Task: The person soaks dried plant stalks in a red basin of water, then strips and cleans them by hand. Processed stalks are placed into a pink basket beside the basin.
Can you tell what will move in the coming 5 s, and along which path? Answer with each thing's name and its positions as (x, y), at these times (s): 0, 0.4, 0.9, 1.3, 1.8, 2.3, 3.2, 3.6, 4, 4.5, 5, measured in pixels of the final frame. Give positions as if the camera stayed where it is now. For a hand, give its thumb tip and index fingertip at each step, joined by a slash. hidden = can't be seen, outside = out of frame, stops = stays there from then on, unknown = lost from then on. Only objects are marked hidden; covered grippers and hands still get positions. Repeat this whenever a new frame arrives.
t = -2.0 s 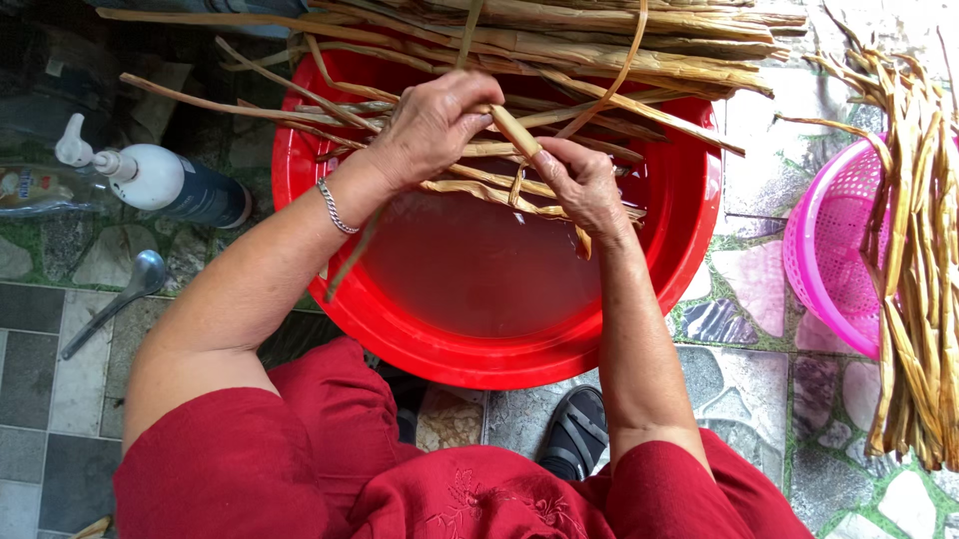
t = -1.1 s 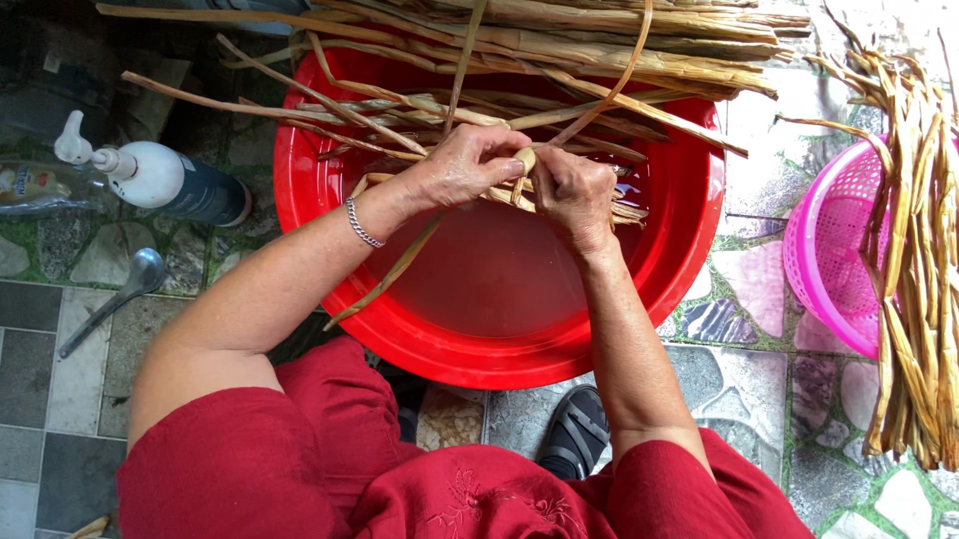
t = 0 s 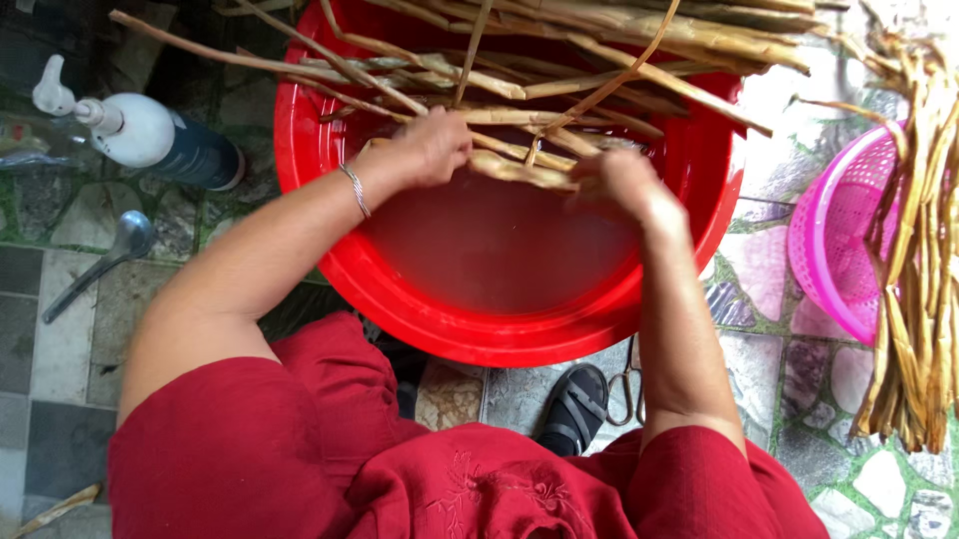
bunch of tan plant stalks: (517, 171) (482, 231) (488, 202) (500, 221) (545, 232) (540, 234) (515, 213) (589, 223) (496, 230) (501, 225) (541, 219)
curved brown plant stalk: (637, 64) (637, 64) (637, 64) (637, 64) (637, 64) (637, 64) (637, 64) (637, 64) (637, 64) (637, 64) (685, 29)
left hand: (459, 163)/(458, 163) (438, 234)/(444, 228) (392, 209)/(415, 198) (426, 232)/(445, 213) (533, 220)/(521, 231) (623, 137)/(615, 128) (667, 218)/(651, 216) (574, 231)/(560, 237) (486, 128)/(492, 135) (525, 139)/(522, 147) (626, 141)/(633, 114)
right hand: (570, 201)/(573, 171) (549, 226)/(547, 224) (575, 204)/(575, 198) (598, 224)/(600, 217) (624, 173)/(621, 182) (637, 120)/(632, 114) (869, 114)/(851, 122) (953, 136)/(939, 156) (614, 103)/(610, 108) (618, 130)/(609, 135) (665, 88)/(668, 98)

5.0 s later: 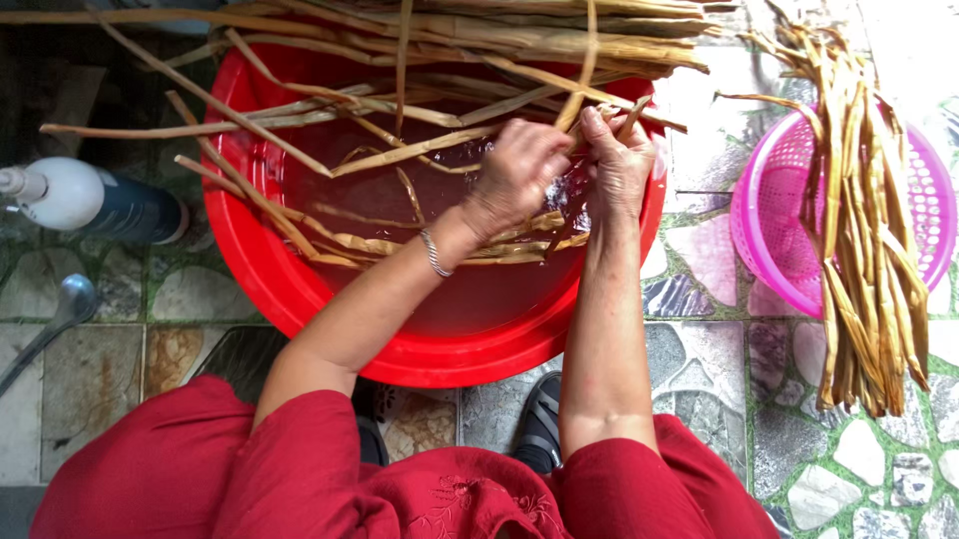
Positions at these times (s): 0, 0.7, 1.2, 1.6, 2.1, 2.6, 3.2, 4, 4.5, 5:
bunch of tan plant stalks: (487, 249) (479, 248) (479, 248) (479, 248) (479, 248) (479, 248) (479, 248) (560, 195) (539, 203) (517, 209)
curved brown plant stalk: (589, 63) (525, 76) stops
left hand: (564, 163)/(567, 138) (514, 136)/(523, 127) (485, 103)/(487, 106) (513, 125)/(500, 136) (516, 162)/(508, 166) (531, 176)/(540, 145) (518, 136)/(519, 134) (546, 212)/(530, 211) (559, 242)/(546, 246) (525, 290)/(510, 292)
right hand: (595, 110)/(599, 120) (602, 128)/(596, 106) (566, 144)/(557, 158) (545, 149)/(540, 137) (547, 147)/(552, 150) (548, 157)/(543, 151) (541, 144)/(541, 132) (649, 99)/(642, 125) (726, 90)/(724, 93) (842, 128)/(806, 123)

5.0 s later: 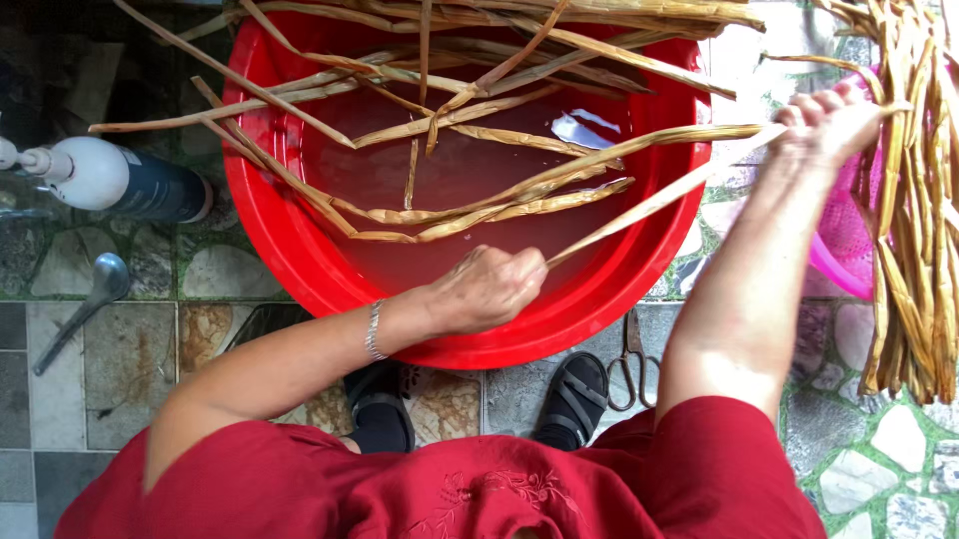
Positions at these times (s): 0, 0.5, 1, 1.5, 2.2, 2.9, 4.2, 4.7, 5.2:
bunch of tan plant stalks: (532, 192) (520, 219) (512, 247) (502, 246) (518, 233) (566, 236) (550, 217) (539, 235) (511, 261)
left hand: (537, 279)/(522, 281) (461, 155)/(485, 146) (499, 218)/(542, 202) (546, 142)/(546, 156) (566, 145)/(570, 147) (626, 183)/(611, 167) (588, 136)/(587, 122) (556, 126)/(559, 134) (560, 179)/(550, 178)
right hand: (896, 105)/(854, 99) (685, 86)/(681, 115) (638, 127)/(633, 134) (613, 112)/(607, 121) (614, 101)/(606, 112) (728, 52)/(687, 74) (684, 58)/(645, 72) (670, 62)/(639, 83) (568, 137)/(580, 130)

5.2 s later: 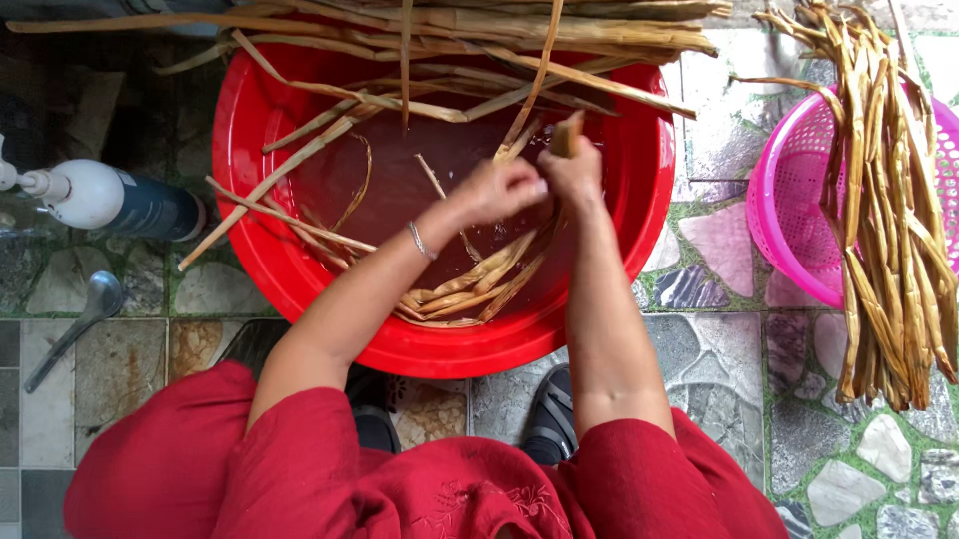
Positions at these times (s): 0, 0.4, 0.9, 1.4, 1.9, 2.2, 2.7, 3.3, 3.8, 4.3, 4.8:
bunch of tan plant stalks: (494, 273) (498, 279) (491, 256) (506, 245) (531, 239) (550, 214) (571, 169) (602, 162) (562, 166) (521, 266) (510, 271)
curved brown plant stalk: (539, 78) (520, 79) (511, 80) (507, 44) stops
left hand: (535, 192)/(527, 192) (501, 190)/(502, 181) (478, 165)/(477, 161) (555, 133)/(553, 137) (621, 124)/(606, 129) (639, 146)/(629, 171) (607, 197)/(595, 228) (528, 261)/(521, 282) (385, 219)/(385, 214) (525, 137)/(526, 96) (469, 212)/(472, 190)
right hand: (544, 153)/(555, 146) (554, 149)/(562, 162) (545, 127)/(553, 124) (565, 116)/(560, 107) (659, 78)/(646, 83) (713, 73)/(698, 77) (725, 80)/(726, 72) (818, 90)/(806, 92) (746, 63)/(727, 69) (566, 172)/(575, 170) (539, 158)/(536, 156)

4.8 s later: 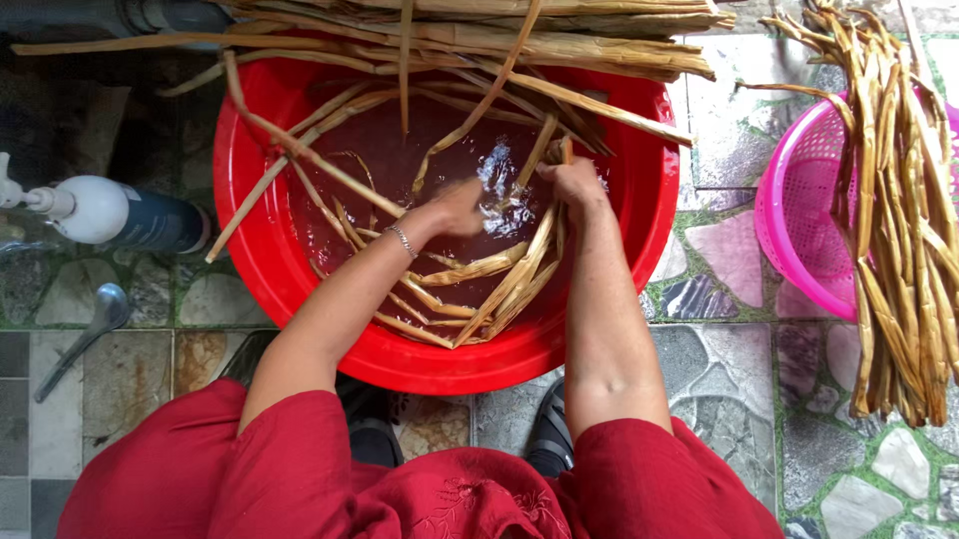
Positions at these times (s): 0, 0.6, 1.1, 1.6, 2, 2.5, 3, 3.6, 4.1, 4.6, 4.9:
bunch of tan plant stalks: (509, 281) (510, 280) (513, 272) (553, 220) (614, 179) (658, 169) (672, 176) (663, 176) (623, 153) (627, 165) (639, 167)
left hand: (469, 219)/(473, 197) (507, 224)/(512, 217) (530, 166)/(530, 184) (598, 165)/(588, 176) (587, 213)/(580, 211) (581, 237)/(570, 244) (562, 235)/(549, 244) (555, 300)/(556, 225) (446, 220)/(451, 208) (512, 250)/(509, 160) (493, 257)/(516, 231)
right hand: (540, 168)/(537, 166) (539, 169)/(542, 168) (534, 148)/(532, 149) (706, 83)/(691, 86) (794, 71)/(781, 73) (837, 54)/(839, 53) (857, 56)/(859, 49) (860, 33)/(837, 65) (807, 33)/(785, 51) (833, 22)/(807, 50) (848, 30)/(826, 60)

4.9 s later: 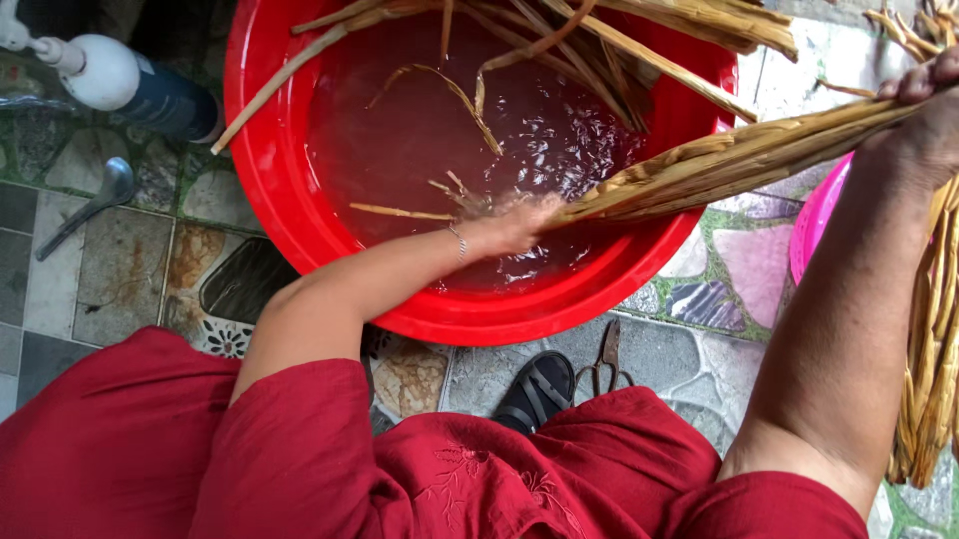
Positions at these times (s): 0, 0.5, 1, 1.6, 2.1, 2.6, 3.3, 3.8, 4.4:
bunch of tan plant stalks: (704, 165) (605, 159) (541, 230) (513, 258) (510, 247) (558, 204) (634, 158) (596, 200) (550, 237)
left hand: (528, 233)/(556, 211) (408, 224)/(424, 175) (420, 178)/(417, 183) (544, 120)/(549, 112) (530, 155)/(536, 159) (643, 65)/(639, 75) (658, 181)/(651, 186) (489, 193)/(501, 184) (553, 166)/(555, 161)
right hand: outside/(952, 78) (773, 10)/(784, 19) (669, 78)/(667, 88) (595, 137)/(597, 139) (599, 112)/(591, 112) (669, 42)/(649, 46) (873, 32)/(857, 34) (763, 43)/(755, 66) (650, 104)/(662, 101)

